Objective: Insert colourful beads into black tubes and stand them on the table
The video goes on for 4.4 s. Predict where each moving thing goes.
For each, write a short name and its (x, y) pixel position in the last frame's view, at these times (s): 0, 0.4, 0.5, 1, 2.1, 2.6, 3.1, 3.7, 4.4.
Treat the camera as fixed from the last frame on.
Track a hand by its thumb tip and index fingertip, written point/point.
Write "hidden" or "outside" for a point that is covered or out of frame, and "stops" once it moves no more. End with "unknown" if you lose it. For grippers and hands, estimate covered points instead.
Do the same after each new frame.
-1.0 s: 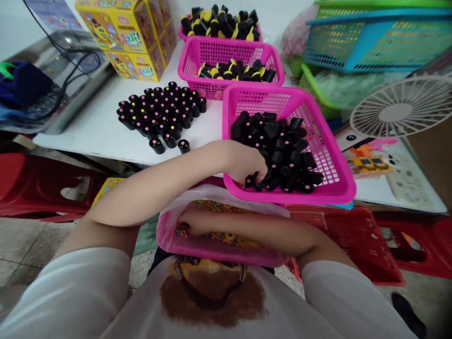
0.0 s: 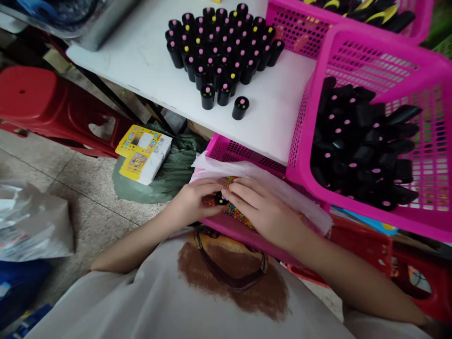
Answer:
black tube with pink tip: (220, 199) (222, 195) (223, 190) (198, 103) (210, 100) stops
black tube with pink tip: hidden hidden hidden hidden hidden (234, 179) (190, 178) (204, 190) (216, 197)
small pink scoop: hidden (235, 196) (246, 195) hidden hidden hidden hidden hidden hidden
left hand: (223, 204)/(230, 193) (224, 201)/(233, 190) (224, 194)/(231, 179) (209, 109)/(192, 73) (371, 115)/(379, 126) (223, 186)/(244, 176) (186, 196)/(193, 149) (202, 199)/(212, 182) (216, 203)/(221, 191)
right hand: (236, 203)/(212, 199) (238, 206)/(219, 205) (250, 205)/(226, 202) (234, 207)/(225, 210) unknown

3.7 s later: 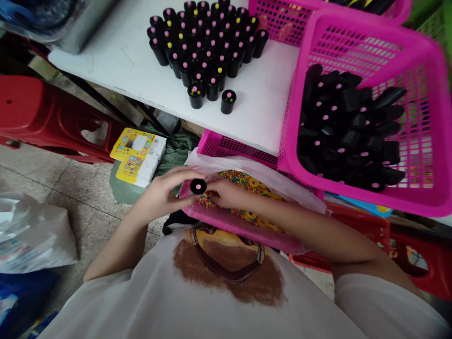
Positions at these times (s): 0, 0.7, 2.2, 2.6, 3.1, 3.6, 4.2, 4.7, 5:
black tube with pink tip: (198, 186) (212, 193) (193, 95) stops
small pink scoop: hidden hidden (230, 183) (230, 183) (230, 183) (232, 194) (264, 203) (274, 222) (276, 226)
plastic bag of colourful beads: (246, 193) (246, 193) (246, 193) (246, 193) (248, 195) (245, 193) (241, 200) (245, 202) (248, 207)
left hand: (197, 195)/(205, 178) (212, 199)/(216, 187) (203, 112)/(172, 67) (216, 162)/(210, 139) (219, 175)/(205, 173) (214, 176)/(211, 171) (203, 188)/(210, 191) (225, 180)/(234, 185) (231, 189)/(238, 193)
right hand: (211, 196)/(198, 198) (221, 192)/(210, 192) (338, 191)/(350, 174) (315, 198)/(314, 195) (243, 209)/(235, 206) (238, 191)/(228, 194) (271, 205)/(259, 202) (280, 219)/(270, 219) (282, 221)/(270, 223)

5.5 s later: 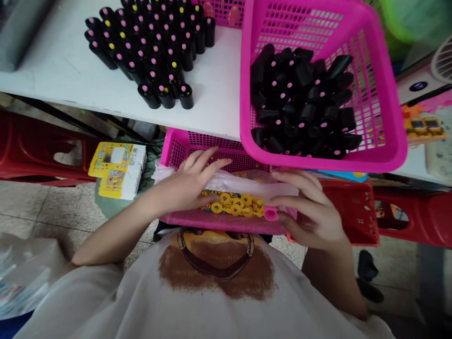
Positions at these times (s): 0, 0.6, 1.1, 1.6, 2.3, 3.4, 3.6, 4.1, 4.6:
black tube with pink tip: hidden hidden hidden hidden hidden (190, 205) (179, 203) (198, 202) (197, 200)
small pink scoop: (270, 214) (270, 226) (277, 224) (306, 227) (311, 229) hidden hidden hidden hidden
plastic bag of colourful beads: (230, 197) (228, 193) (227, 192) (229, 192) (242, 194) (222, 190) stops
left hand: (214, 192)/(228, 167) (223, 198)/(225, 197) (215, 208)/(215, 205) (255, 211)/(262, 203) (255, 197)/(260, 210) (199, 215)/(205, 199) (187, 215)/(189, 198) (204, 213)/(204, 195) (203, 207)/(204, 193)
right hand: (273, 205)/(263, 205) (273, 217)/(266, 218) (278, 216)/(270, 215) (301, 221)/(296, 216) (308, 224)/(300, 218) (204, 195)/(205, 202) (212, 201)/(206, 207) (212, 194)/(196, 196) (202, 200)/(195, 202)

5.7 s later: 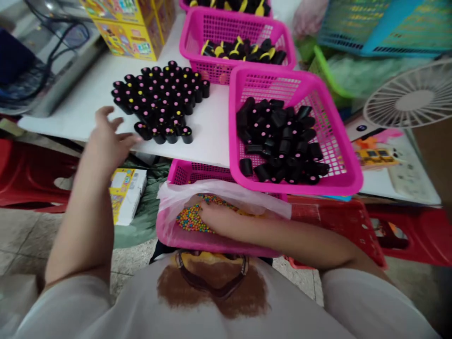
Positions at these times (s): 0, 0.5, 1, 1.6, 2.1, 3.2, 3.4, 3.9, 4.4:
black tube with pink tip: hidden hidden hidden (198, 220) (201, 216) (150, 145) (140, 132) stops
small pink scoop: hidden hidden hidden (204, 215) (205, 225) hidden hidden hidden (201, 216)
left hand: (144, 132)/(117, 105) (268, 164)/(259, 155) (250, 163)/(265, 147) (201, 225)/(207, 215) (202, 222)/(206, 212) (181, 118)/(157, 87) (253, 146)/(263, 138) (242, 152)/(259, 98) (193, 228)/(198, 215)
right hand: (211, 215)/(205, 220) (198, 223)/(194, 228) (202, 222)/(194, 223) (210, 217)/(202, 221) (211, 224)/(203, 231) unknown

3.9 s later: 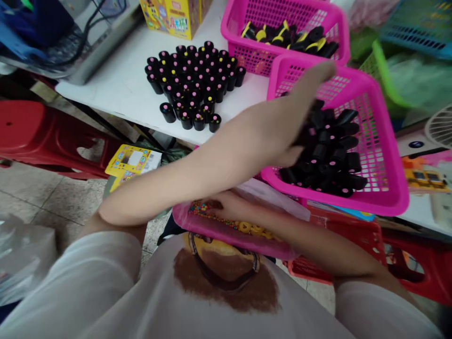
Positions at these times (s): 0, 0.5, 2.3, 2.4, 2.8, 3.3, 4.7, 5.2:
black tube with pink tip: hidden (204, 209) (155, 98) stops
black tube with pink tip: hidden hidden hidden (273, 131) (259, 123) (199, 210) (148, 92) hidden
left hand: (278, 148)/(312, 90) (203, 217)/(211, 205) (290, 122)/(291, 109) (284, 122)/(293, 109) (251, 140)/(274, 113) (196, 219)/(207, 206) (154, 86)/(131, 64) (271, 138)/(283, 138)
right hand: (207, 211)/(198, 207) (220, 209)/(206, 205) (203, 213)/(196, 209) (204, 211)/(195, 208) (205, 212)/(194, 209) (221, 206)/(203, 207) (215, 208)/(211, 212) (203, 210)/(192, 210)

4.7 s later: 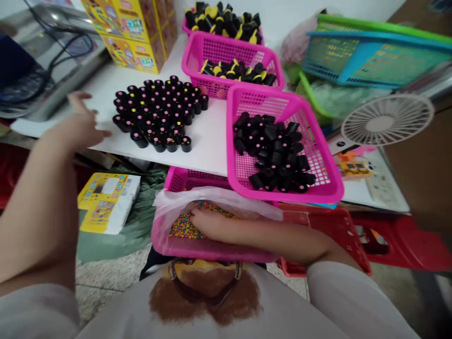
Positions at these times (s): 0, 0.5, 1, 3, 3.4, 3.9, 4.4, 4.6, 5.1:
black tube with pink tip: hidden (252, 148) (249, 145) (162, 192) (125, 133) stops
black tube with pink tip: hidden hidden hidden hidden hidden hidden hidden (245, 142) (177, 238)
left hand: (126, 118)/(102, 101) (239, 152)/(248, 151) (235, 148)/(246, 134) (166, 199)/(163, 182) (139, 135)/(113, 115) (217, 121)/(214, 111) unknown
right hand: (201, 224)/(198, 229) (189, 229)/(178, 231) (193, 229)/(186, 230) (219, 213)/(209, 217) (196, 224)/(191, 227) (189, 230)/(182, 232) (192, 229)/(184, 231) (193, 228)/(180, 229) (194, 226)/(185, 225)

